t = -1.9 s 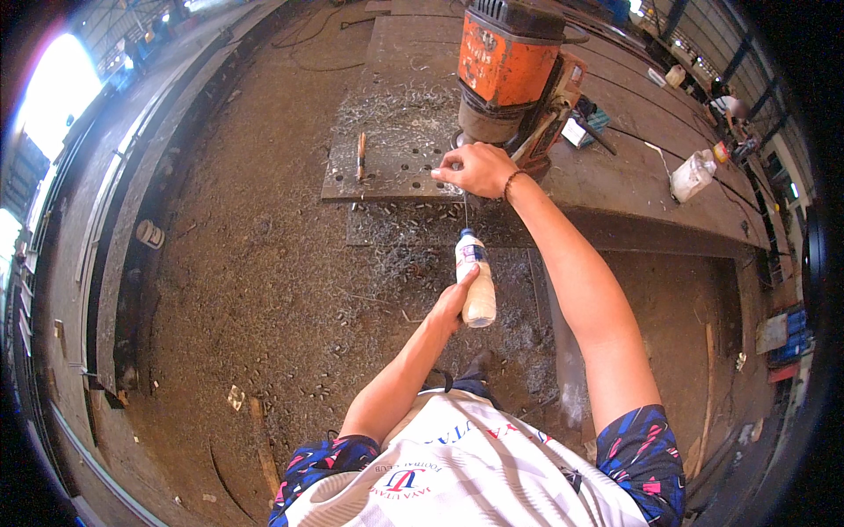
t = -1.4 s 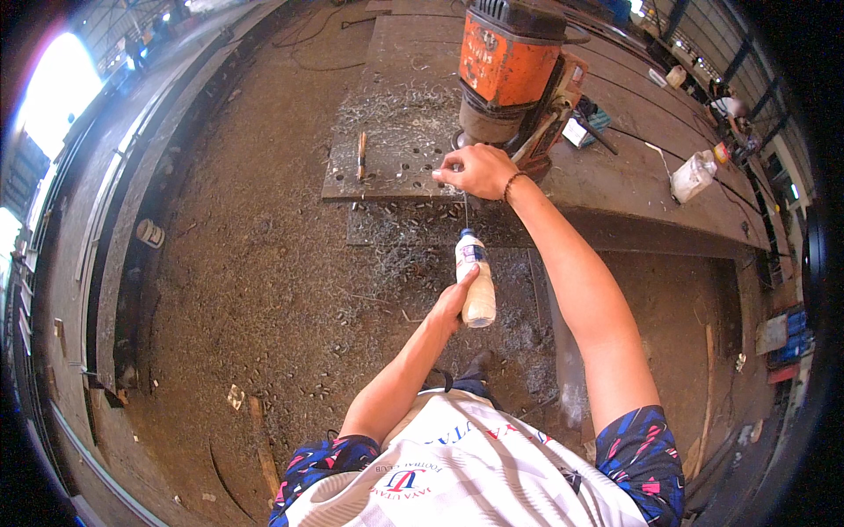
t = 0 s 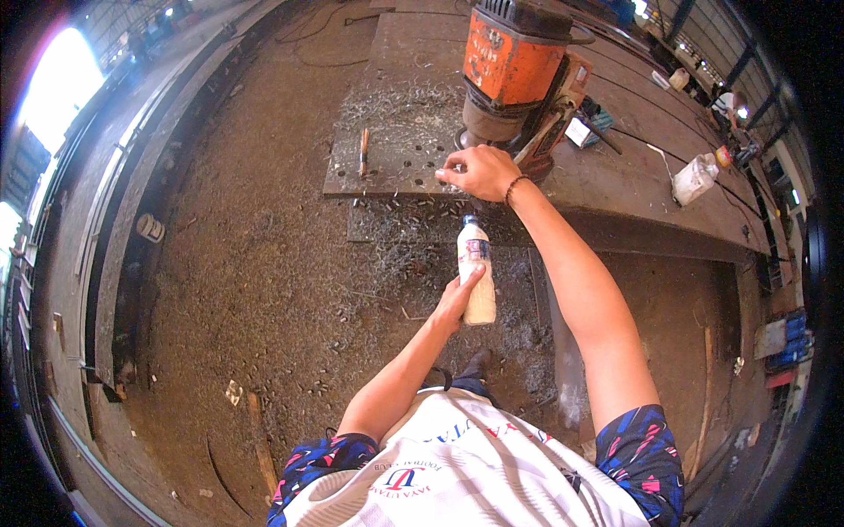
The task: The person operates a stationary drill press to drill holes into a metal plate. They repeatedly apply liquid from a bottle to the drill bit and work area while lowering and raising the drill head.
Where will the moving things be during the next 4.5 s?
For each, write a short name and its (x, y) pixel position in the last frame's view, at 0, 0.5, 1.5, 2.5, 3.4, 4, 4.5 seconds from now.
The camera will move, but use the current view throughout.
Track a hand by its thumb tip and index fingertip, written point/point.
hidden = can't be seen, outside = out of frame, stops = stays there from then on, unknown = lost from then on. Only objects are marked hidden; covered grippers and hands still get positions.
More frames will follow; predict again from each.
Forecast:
right hand: (442, 175)/(454, 172) (442, 177)/(454, 174) (442, 171)/(454, 170) (442, 191)/(458, 187) stops

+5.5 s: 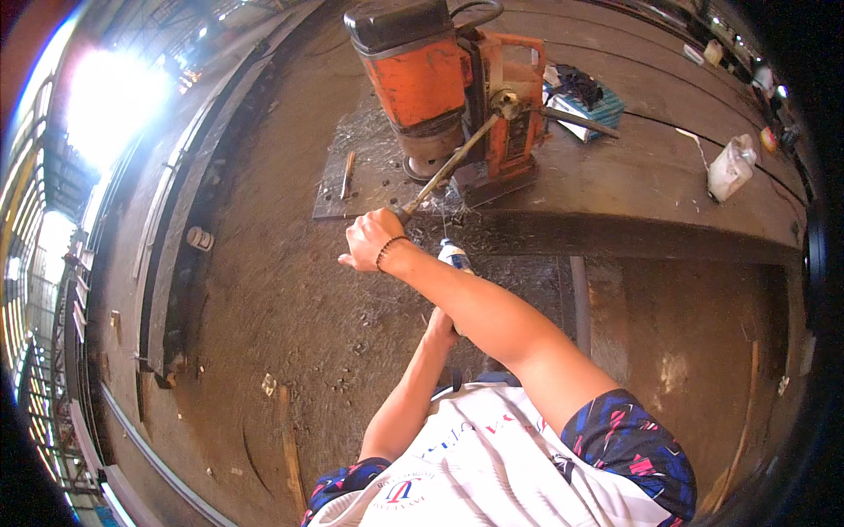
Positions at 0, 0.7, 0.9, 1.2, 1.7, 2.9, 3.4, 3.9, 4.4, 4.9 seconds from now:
left hand: (469, 283)/(474, 282) (468, 275)/(483, 275) (472, 277)/(484, 274) (470, 276)/(484, 276) (476, 275)/(485, 276) (484, 282)/(487, 278) (485, 287)/(487, 282) (481, 283)/(486, 277) (490, 289)/(491, 276) (482, 285)/(486, 278)
right hand: (345, 260)/(364, 242) (355, 245)/(360, 244) (356, 246)/(361, 245) (356, 245)/(361, 245) (356, 246)/(361, 246) (359, 249)/(365, 247) stops

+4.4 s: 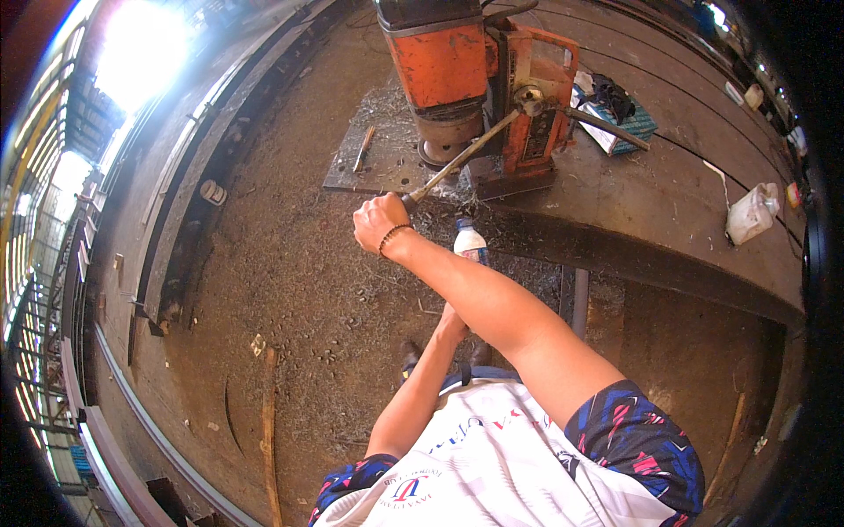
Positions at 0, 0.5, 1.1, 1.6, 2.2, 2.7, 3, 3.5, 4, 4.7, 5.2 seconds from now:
white plastic bottle with blue cap: (471, 248) (465, 252) (465, 251) (466, 251) (466, 251) (467, 252) (465, 249) (463, 252) (464, 255) (482, 309) (480, 310)
left hand: (486, 285)/(489, 273) (478, 279)/(483, 273) stops
right hand: (363, 225)/(370, 224) (366, 225)/(370, 226) (366, 226)/(371, 226) (368, 225)/(373, 226) (369, 226)/(374, 227) (371, 225)/(375, 228) (371, 227)/(376, 228) (372, 227)/(377, 228) (373, 229)/(378, 229) (380, 230)/(389, 228) (376, 235)/(389, 228)

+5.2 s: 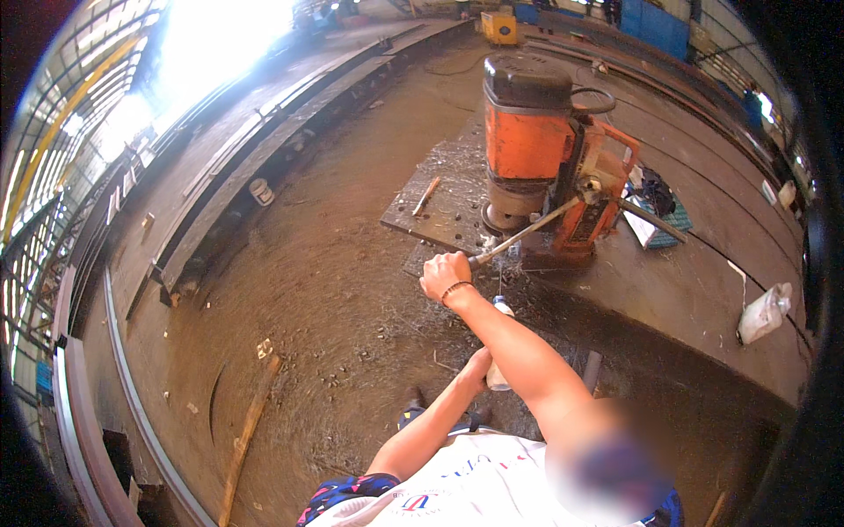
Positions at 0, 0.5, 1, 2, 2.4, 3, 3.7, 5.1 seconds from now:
white plastic bottle with blue cap: (500, 369) (502, 369) (504, 368) (500, 313) (500, 313) (500, 315) (498, 315) (516, 338)
left hand: (503, 340)/(514, 345) (505, 338)/(519, 345) (505, 338)/(518, 343) (501, 341)/(511, 345) (499, 343)/(509, 345) (500, 342)/(510, 345) (498, 339)/(510, 343) (506, 331)/(500, 325)
right hand: (423, 279)/(436, 275) (425, 278)/(438, 273) (426, 277)/(439, 274) (430, 275)/(433, 278) (430, 275)/(433, 279) (431, 275)/(434, 276) (430, 275)/(433, 277) (508, 351)/(504, 343)

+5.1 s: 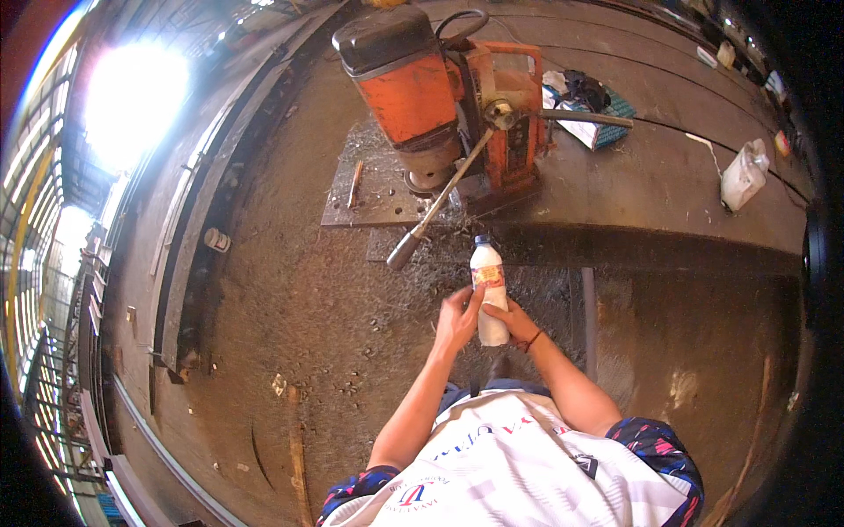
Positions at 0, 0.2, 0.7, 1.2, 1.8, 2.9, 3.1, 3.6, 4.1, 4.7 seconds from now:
white plastic bottle with blue cap: (489, 290) (492, 299) (485, 308) (493, 304) (488, 318) (489, 326) (488, 328) (483, 329) (481, 323) (489, 328)
left hand: (474, 289)/(468, 284) (439, 250)/(416, 235) (436, 238)/(419, 239) stops
right hand: (486, 306)/(481, 299) (487, 315)/(488, 304) (479, 322)/(480, 317) (484, 319)/(483, 307) (481, 328)/(480, 323) (480, 336)/(480, 327) (478, 338)/(478, 330) (471, 341)/(473, 330) (471, 337)/(479, 312) (480, 336)/(484, 326)

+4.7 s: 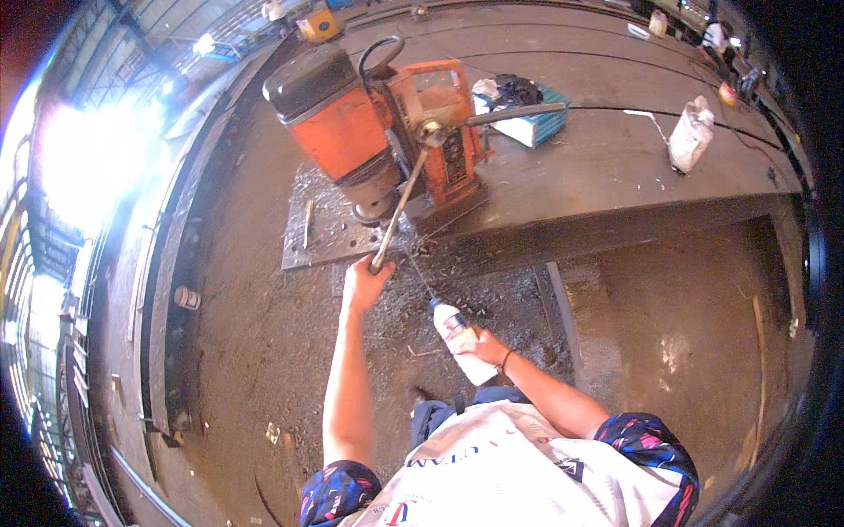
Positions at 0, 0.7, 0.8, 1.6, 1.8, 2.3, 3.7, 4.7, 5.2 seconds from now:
white plastic bottle with blue cap: (462, 341) (458, 341) (455, 341) (452, 338) (455, 339) (460, 334) (458, 329) (455, 328) (447, 324)
metal drill feed lever: (402, 202) (401, 202) (399, 202) (400, 202) (402, 202) (406, 203) (408, 202) (378, 188) (402, 203)
left hand: (391, 266)/(380, 268) (399, 264)/(388, 268) (393, 267)/(382, 271) (392, 264)/(380, 273) (393, 265)/(381, 272) (396, 265)/(385, 270) (399, 265)/(388, 269) (341, 252)/(324, 254) (395, 267)/(382, 273)
right hand: (454, 351)/(457, 340) (453, 355)/(454, 342) (446, 356)/(450, 340) (445, 350)/(449, 334) (446, 348)/(451, 344) (453, 346)/(454, 334) (451, 337)/(451, 327) (445, 336)/(445, 330) (440, 336)/(444, 319)

